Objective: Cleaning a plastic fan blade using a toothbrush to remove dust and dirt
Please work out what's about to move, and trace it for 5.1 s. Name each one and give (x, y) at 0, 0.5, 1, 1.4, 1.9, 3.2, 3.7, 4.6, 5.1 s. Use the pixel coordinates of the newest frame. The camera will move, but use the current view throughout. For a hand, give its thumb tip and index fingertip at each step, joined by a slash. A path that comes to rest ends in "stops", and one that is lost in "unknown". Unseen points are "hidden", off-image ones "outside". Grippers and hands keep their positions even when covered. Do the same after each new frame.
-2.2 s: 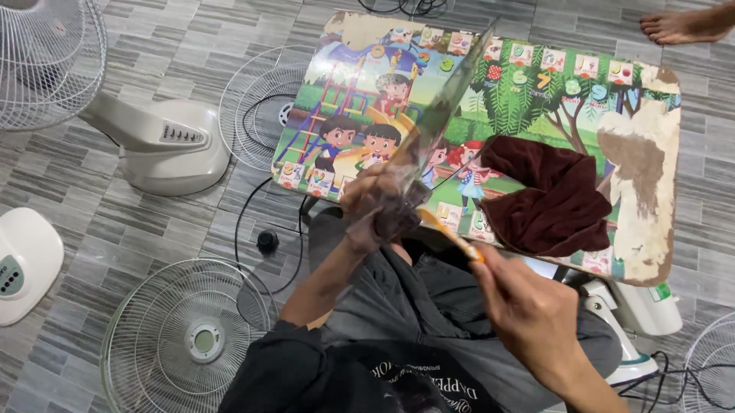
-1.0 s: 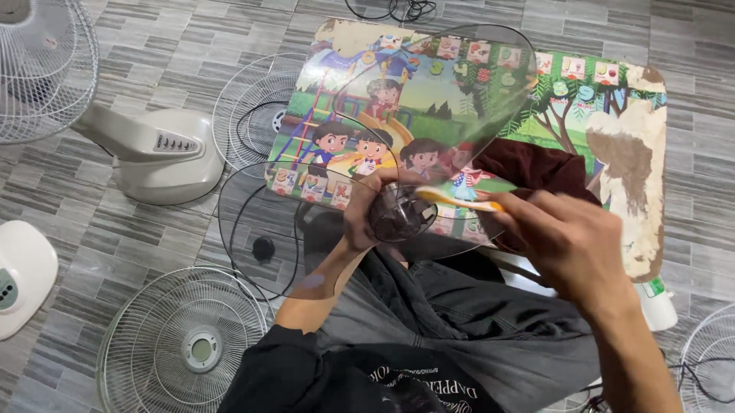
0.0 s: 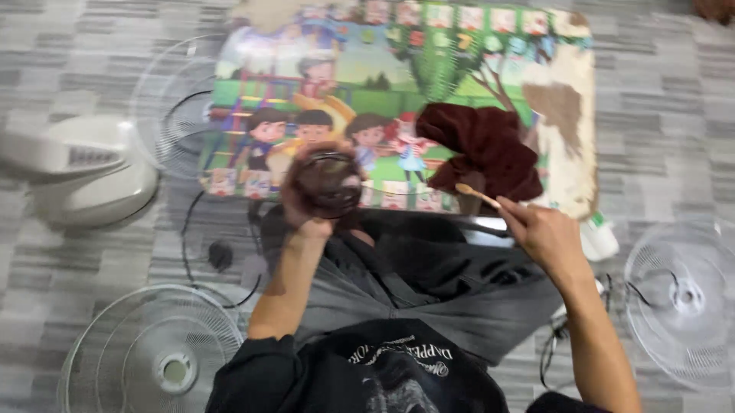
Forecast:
translucent gray plastic fan blade: (328, 184) (315, 180) (341, 192) (336, 202) (342, 201) (326, 190) (307, 188) (323, 170) (312, 158)
orange and white toothbrush: (491, 202) (476, 213) (491, 212) (457, 218) (395, 229) (369, 230) (376, 237) (374, 216) (370, 217)
left hand: (300, 158)/(330, 143) (290, 153)/(323, 142) (306, 159)/(349, 152) (299, 176)/(338, 167) (305, 188)/(343, 175) (286, 187)/(319, 166) (259, 193)/(292, 170) (273, 161)/(314, 140) (261, 144)/(298, 123)
right hand: (503, 216)/(503, 205) (477, 233)/(480, 219) (490, 229)/(494, 223) (514, 247)/(503, 240) (406, 250)/(406, 234) (389, 246)/(390, 229) (398, 256)/(395, 240) (393, 244)/(389, 232) (384, 240)/(380, 227)

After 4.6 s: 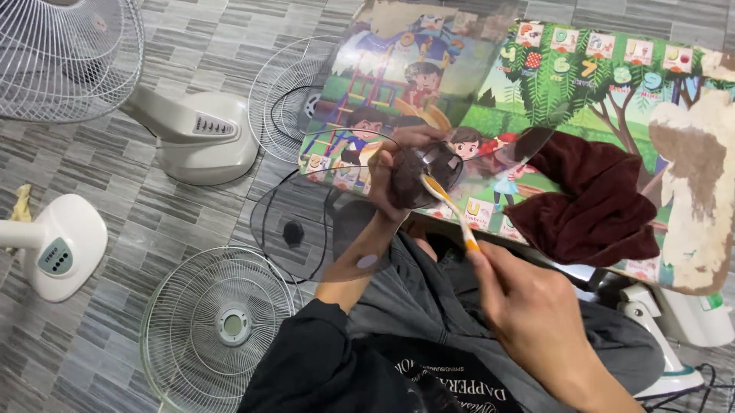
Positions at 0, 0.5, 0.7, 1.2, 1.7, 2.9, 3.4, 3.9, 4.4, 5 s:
translucent gray plastic fan blade: (425, 174) (416, 161) (432, 158) (428, 164) (383, 165) (414, 190) (430, 193) (432, 206) (421, 202) (420, 202)
orange and white toothbrush: (465, 231) (460, 230) (451, 221) (476, 200) (610, 240) (603, 274) (479, 271) (453, 266) (463, 265) (457, 265)
left hand: (381, 157)/(423, 144) (373, 140)/(411, 126) (392, 146)/(428, 128) (400, 157)/(434, 130) (348, 123)/(396, 119) (377, 157)/(419, 151) (391, 166)/(431, 153) (390, 190)/(434, 175) (376, 188)/(423, 173) (378, 187)/(422, 173)
right hand: (479, 263)/(477, 251) (470, 257)/(468, 244) (474, 236)/(478, 212) (497, 209)/(502, 190) (612, 264)/(619, 248) (603, 292)/(589, 279) (489, 294)/(487, 281) (465, 293)/(463, 283) (474, 291)/(474, 275) (475, 281)/(474, 266)

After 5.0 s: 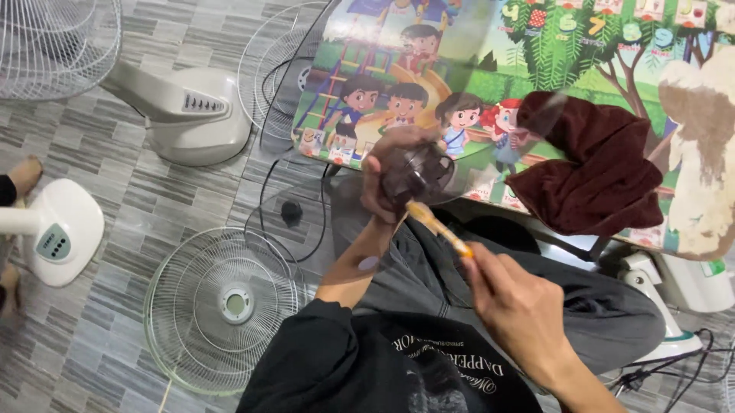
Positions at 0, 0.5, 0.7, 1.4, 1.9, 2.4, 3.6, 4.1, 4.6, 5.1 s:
translucent gray plastic fan blade: (416, 177) (426, 183) (424, 178) (420, 153) (420, 148) (424, 152) (434, 144) (439, 158) (447, 159) (440, 149)
orange and white toothbrush: (456, 242) (438, 251) (433, 253) (441, 211) (450, 214) (464, 202) (472, 196) (549, 163) (518, 143) (515, 173)
left hand: (370, 162)/(417, 145) (416, 203)/(396, 180) (377, 176)/(427, 151) (373, 134)/(418, 114) (376, 138)/(419, 114) (381, 145)/(419, 118) (394, 134)/(434, 107) (417, 107)/(466, 114) (422, 109)/(465, 114) (411, 109)/(450, 100)
right hand: (475, 257)/(474, 242) (451, 278)/(446, 271) (451, 269)/(434, 297) (462, 232)/(468, 205) (469, 242)/(468, 227) (482, 224)/(495, 230) (493, 220)/(466, 248) (611, 177)/(594, 129) (552, 147)/(599, 98) (547, 204)/(548, 200)

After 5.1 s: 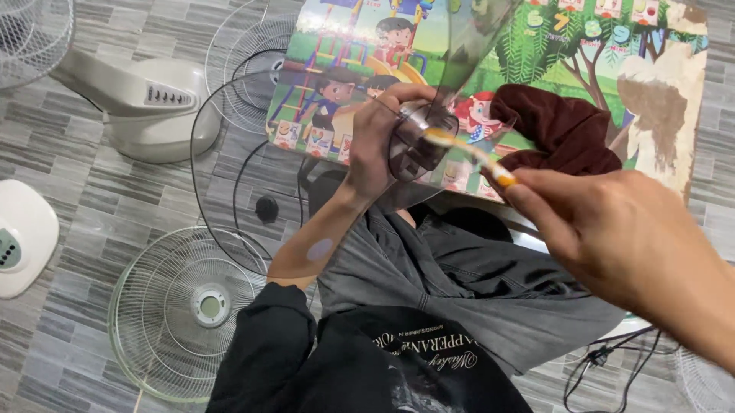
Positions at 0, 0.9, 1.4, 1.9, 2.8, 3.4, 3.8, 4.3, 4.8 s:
translucent gray plastic fan blade: (420, 142) (377, 133) (402, 141) (402, 140) (394, 144) (385, 157) (375, 141) (389, 149) (415, 145)
orange and white toothbrush: (491, 166) (519, 176) (451, 169) (458, 160) (448, 171) (437, 186) (546, 186) (476, 159) (470, 129)
left hand: (392, 102)/(429, 95) (332, 77)/(394, 81) (346, 100)/(411, 95) (356, 97)/(412, 93) (336, 124)/(388, 100) (334, 162)/(378, 127) (322, 115)/(374, 96) (343, 103)/(404, 102) (392, 99)/(437, 104)
right hand: (521, 195)/(521, 192) (551, 194)/(542, 177) (467, 200)/(470, 174) (474, 186)/(477, 157) (465, 198)/(483, 195) (469, 200)/(453, 243) (559, 230)/(531, 220) (544, 158)/(519, 124) (533, 84)/(579, 84)

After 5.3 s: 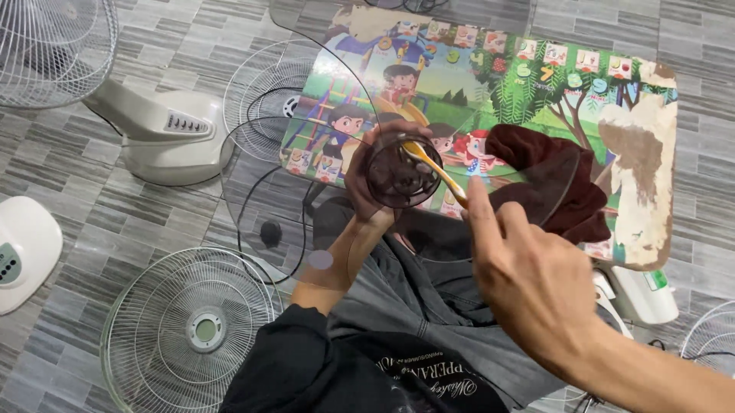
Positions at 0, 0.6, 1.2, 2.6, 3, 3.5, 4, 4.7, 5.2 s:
translucent gray plastic fan blade: (402, 170) (402, 174) (377, 176) (401, 221) (399, 226) (399, 215) (404, 207) (398, 211) (378, 203)
orange and white toothbrush: (457, 190) (466, 199) (654, 196) (454, 237) (433, 255) (421, 265) (440, 250) (467, 251) (481, 249)
left hand: (366, 136)/(406, 129) (365, 136)/(408, 132) (333, 152)/(368, 141) (374, 196)/(408, 195) (367, 208)/(400, 196) (366, 217)/(392, 193) (405, 199)/(405, 187) (362, 196)/(398, 186) (338, 189)/(373, 169)
right hand: (482, 214)/(484, 164) (519, 230)/(498, 173) (657, 225)/(650, 203) (466, 256)/(465, 240) (452, 275)/(445, 251) (435, 294)/(431, 285) (457, 273)/(449, 256) (486, 273)/(479, 255) (506, 258)/(500, 245)

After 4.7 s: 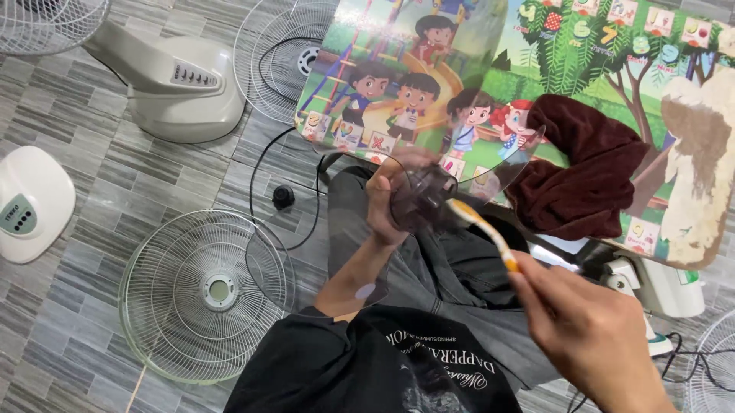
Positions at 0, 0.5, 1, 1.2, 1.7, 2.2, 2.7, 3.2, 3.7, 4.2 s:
translucent gray plastic fan blade: (423, 197) (400, 184) (415, 187) (406, 185) (417, 195) (412, 199) (381, 192) (389, 208) (365, 189) (397, 198)
orange and white toothbrush: (503, 249) (519, 244) (444, 245) (491, 250) (483, 273) (446, 264) (461, 269) (423, 276) (493, 277) (430, 261)
left hand: (381, 179)/(425, 167) (353, 167)/(395, 144) (367, 169)/(412, 150) (370, 158)/(404, 145) (391, 151)/(438, 159) (365, 187)/(408, 166) (325, 194)/(378, 164) (341, 224)/(374, 193) (315, 189)/(350, 158) (333, 184)/(383, 161)
right hand: (524, 277)/(517, 255) (549, 258)/(544, 243) (466, 264)/(463, 236) (521, 267)/(511, 243) (515, 290)/(506, 265) (465, 293)/(465, 289) (481, 305)/(470, 283) (440, 301)/(433, 322) (513, 311)/(486, 308) (457, 274)/(458, 244)

